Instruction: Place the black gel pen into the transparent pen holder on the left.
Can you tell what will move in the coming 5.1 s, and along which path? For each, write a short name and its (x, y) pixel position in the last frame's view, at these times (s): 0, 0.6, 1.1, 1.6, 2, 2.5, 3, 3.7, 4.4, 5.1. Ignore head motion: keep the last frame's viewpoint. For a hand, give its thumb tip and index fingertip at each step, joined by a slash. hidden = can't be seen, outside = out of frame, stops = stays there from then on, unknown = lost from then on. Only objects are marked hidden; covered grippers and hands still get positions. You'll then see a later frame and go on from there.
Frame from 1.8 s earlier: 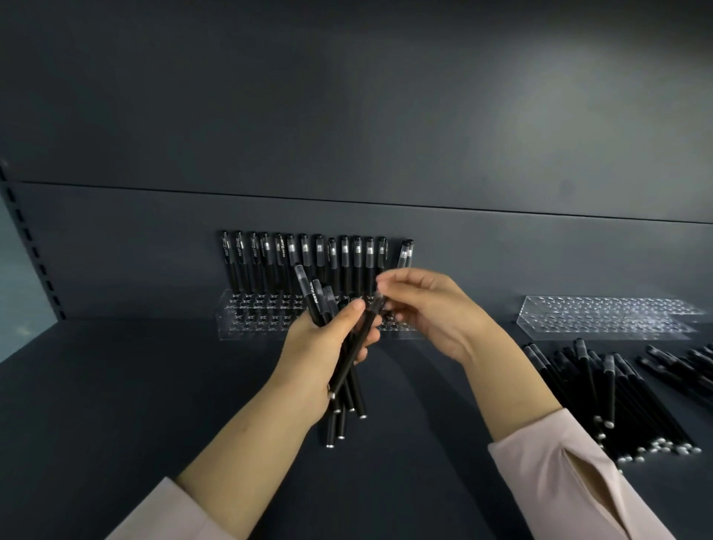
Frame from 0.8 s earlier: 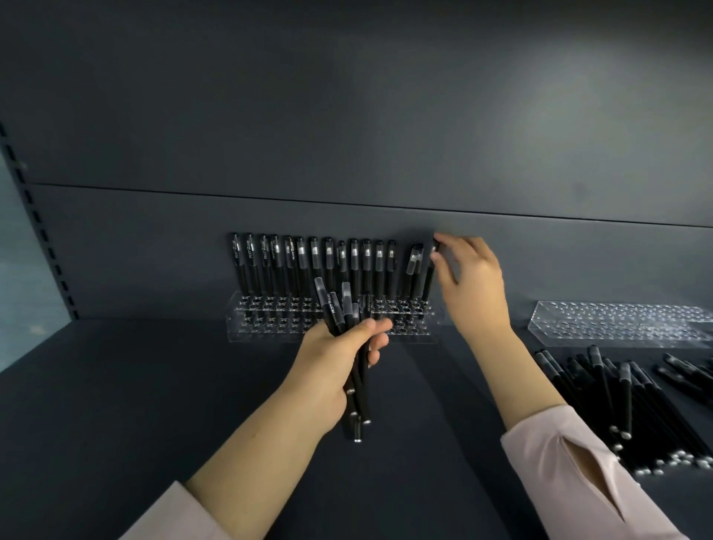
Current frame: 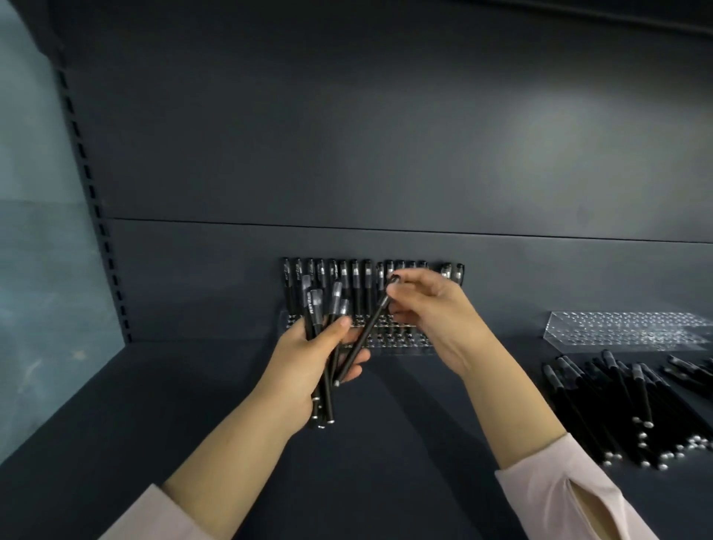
bunch of black gel pens: (322, 351) (227, 346) (223, 336) (234, 340) (233, 338) (234, 337) (234, 335) (237, 342) (240, 342) (240, 333)
black gel pen: (367, 332) (292, 277) (281, 290) (267, 297) stops
black gel pen: hidden hidden hidden (256, 317) (286, 313) (311, 280) (292, 298) stops
black gel pen: hidden hidden hidden hidden hidden hidden hidden (257, 318) (316, 294) (312, 279)
left hand: (346, 317)/(347, 318) (236, 324)/(242, 324) (232, 316)/(236, 316) (259, 311)/(264, 308) (258, 312)/(265, 314) (252, 319)/(253, 322) (254, 320)/(254, 323) (260, 326)/(263, 327) (261, 313)/(267, 323) (256, 315)/(269, 315)
right hand: (389, 289)/(389, 276) (311, 252)/(310, 238) (294, 269)/(295, 248) (281, 274)/(274, 269) (314, 275)/(320, 266) (323, 263)/(324, 251) (308, 271)/(307, 255) (295, 283)/(298, 248) (344, 262)/(360, 256) (325, 259)/(332, 246)

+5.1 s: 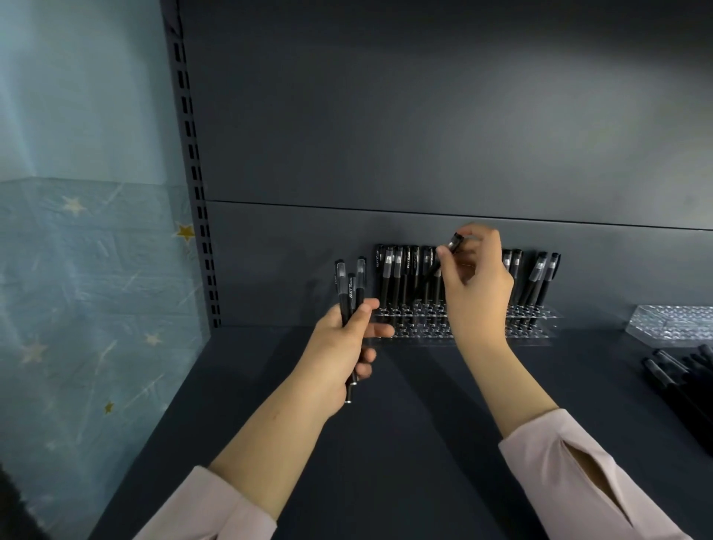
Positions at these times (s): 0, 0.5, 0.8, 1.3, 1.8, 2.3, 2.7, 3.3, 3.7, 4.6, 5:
bunch of black gel pens: (351, 321) (346, 323) (353, 319) (366, 315) (359, 318) (360, 322) (363, 318) (375, 311) hidden hidden hidden
black gel pen: (439, 267) (415, 283) (408, 285) stops
black gel pen: hidden hidden (362, 306) (405, 289) (449, 265) (418, 285) stops
black gel pen: hidden hidden hidden hidden hidden hidden hidden (410, 294) (463, 266) (430, 285) (430, 285)
black gel pen: hidden hidden hidden hidden hidden hidden hidden hidden (368, 309) (380, 308) (425, 285)
left hand: (369, 303)/(379, 303) (356, 315)/(361, 317) (362, 304)/(371, 308) (383, 301)/(392, 304) (368, 308)/(380, 318) (367, 321)/(373, 322) (371, 308)/(380, 309) (383, 308)/(398, 316) (365, 320)/(377, 325) (376, 312)/(389, 312) (399, 312)/(406, 313)
right hand: (443, 246)/(458, 233) (421, 263)/(416, 239) (419, 268)/(414, 240) (422, 254)/(435, 236) (459, 250)/(473, 230) (426, 264)/(422, 233) (433, 268)/(435, 233) (432, 257)/(429, 254) (483, 240)/(489, 230) (438, 255)/(429, 255) (450, 256)/(456, 248)

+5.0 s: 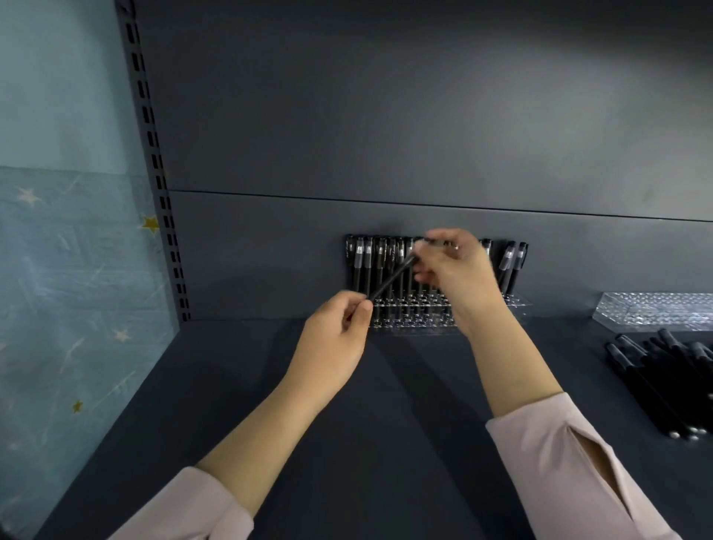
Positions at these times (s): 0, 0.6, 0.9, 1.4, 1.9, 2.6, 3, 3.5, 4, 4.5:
black gel pen: (394, 275) (440, 259) (434, 273) (414, 275) (414, 275) hidden hidden hidden hidden hidden
bunch of black gel pens: hidden hidden hidden hidden hidden (650, 388) (650, 386) (651, 379) (650, 375) (589, 368)
black gel pen: hidden hidden hidden hidden hidden outside outside outside outside (627, 361)
left hand: (366, 301)/(374, 303) (381, 328)/(374, 293) (381, 328)/(375, 292) (382, 328)/(375, 292) (388, 317)/(383, 289) (693, 370)/(603, 346) (686, 380)/(609, 349) (678, 376)/(641, 373) (660, 375)/(655, 376) (616, 342)/(627, 352)
right hand: (418, 245)/(425, 237) (456, 232)/(459, 227) (439, 237)/(440, 228) (421, 252)/(418, 220) (440, 260)/(439, 235) (668, 332)/(654, 331) (682, 315)/(661, 321) (698, 309)/(671, 310) (690, 312)/(669, 315) (607, 312)/(606, 307)

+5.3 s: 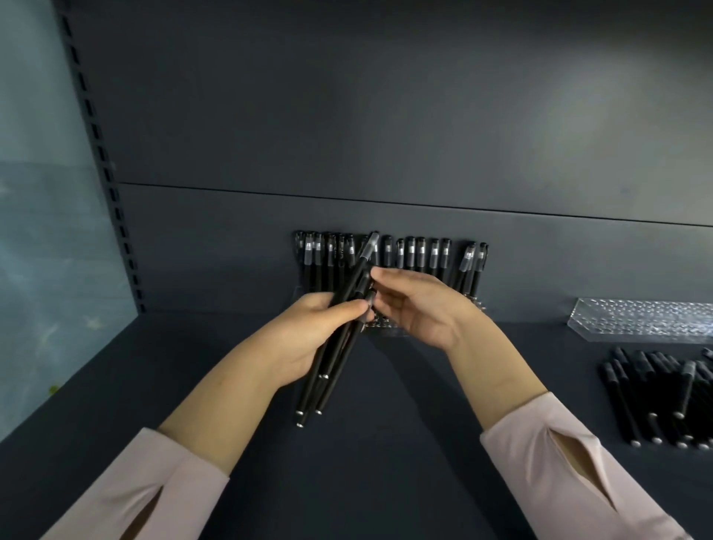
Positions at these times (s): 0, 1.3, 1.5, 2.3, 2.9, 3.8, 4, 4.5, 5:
bunch of black gel pens: (338, 331) (312, 298) (315, 300) (316, 309) (327, 303) (335, 305) (328, 310) (338, 303) (339, 298)
black gel pen: (359, 317) (381, 276) (373, 278) (373, 278) hidden hidden hidden hidden hidden
black gel pen: hidden (330, 301) (334, 300) (425, 258) (406, 271) (392, 278) stops
black gel pen: hidden hidden hidden (338, 307) (346, 298) (363, 302) (419, 263) (425, 260) (408, 280)
left hand: (371, 302)/(378, 316) (338, 267)/(343, 270) (342, 269)/(346, 272) (340, 278)/(345, 288) (351, 283)/(354, 280) (364, 285)/(368, 289) (351, 286)/(360, 293) (358, 290)/(369, 286) (354, 288)/(367, 283)
right hand: (369, 273)/(370, 277) (386, 248)/(383, 231) (384, 251)/(384, 229) (458, 232)/(463, 225) (414, 239)/(414, 229) (383, 255)/(392, 248) (455, 230)/(472, 228) (439, 237)/(449, 229) (410, 258)/(407, 239)

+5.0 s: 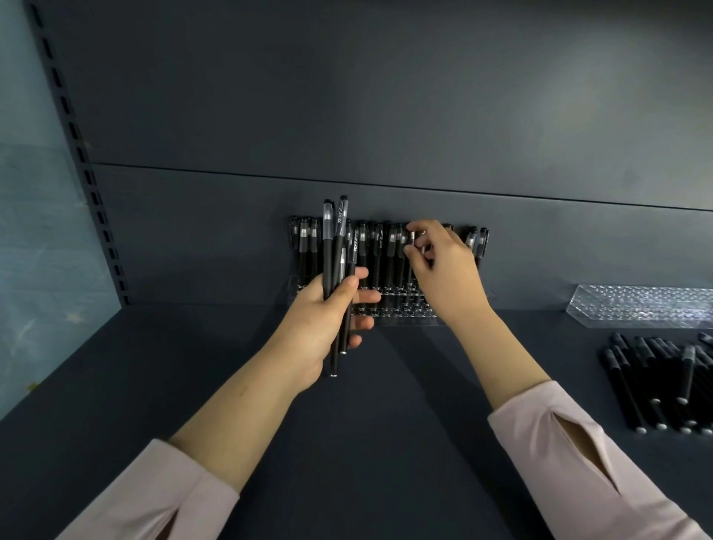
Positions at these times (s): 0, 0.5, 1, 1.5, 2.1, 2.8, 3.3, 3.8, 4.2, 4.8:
bunch of black gel pens: (339, 287) (349, 287) (350, 285) (341, 290) (344, 291) (342, 293) (345, 293) (360, 286) (347, 282) (350, 283)
black gel pen: hidden (365, 285) (384, 277) (446, 246) (398, 264) (428, 251) (413, 264) stops
black gel pen: hidden hidden hidden hidden hidden hidden hidden (373, 286) (463, 243) (433, 264)
left hand: (354, 277)/(367, 271) (361, 281)/(375, 278) (369, 283)/(381, 283) (356, 286)/(368, 289) (358, 287)/(372, 296) (359, 287)/(373, 295) (360, 287)/(371, 294) (373, 287)/(391, 291) (361, 288)/(377, 291) (359, 284)/(375, 296)
right hand: (411, 244)/(408, 224) (414, 239)/(406, 221) (404, 234)/(413, 220) (465, 224)/(476, 210) (415, 246)/(419, 215) (428, 246)/(438, 225) (418, 250)/(418, 219) (384, 251)/(386, 239) (496, 213)/(507, 211) (435, 243)/(434, 221)

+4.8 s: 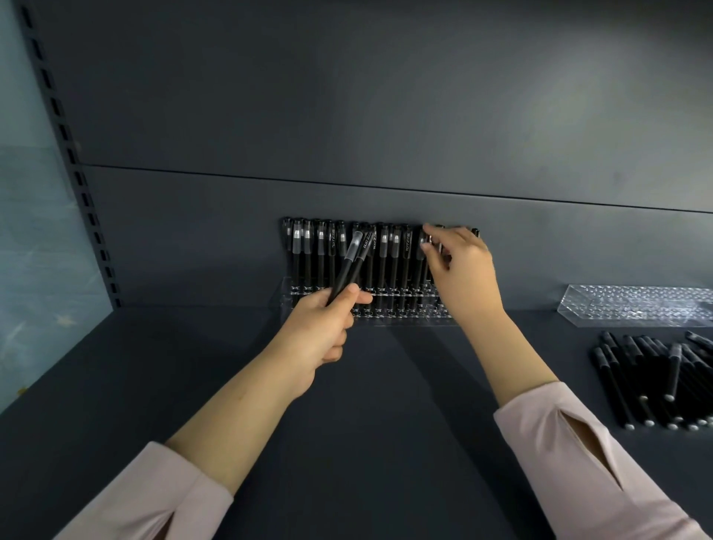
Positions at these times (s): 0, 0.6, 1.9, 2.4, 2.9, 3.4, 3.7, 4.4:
black gel pen: hidden (375, 264) (429, 266) (429, 266) (429, 266) (429, 266) (429, 266) hidden
black gel pen: hidden hidden (372, 277) (468, 243) (443, 262) stops
left hand: (352, 285)/(368, 296) (369, 281)/(390, 298) (364, 291)/(375, 292) (353, 313)/(347, 280) (352, 313)/(348, 281) (353, 308)/(353, 275) (432, 305)/(425, 279) (689, 355)/(602, 345)
right hand: (427, 244)/(426, 222) (378, 243)/(385, 237) (418, 228)/(412, 229) (489, 212)/(504, 204) (453, 236)/(454, 225) (447, 250)/(451, 229) (506, 283)/(509, 266) (666, 336)/(645, 327)

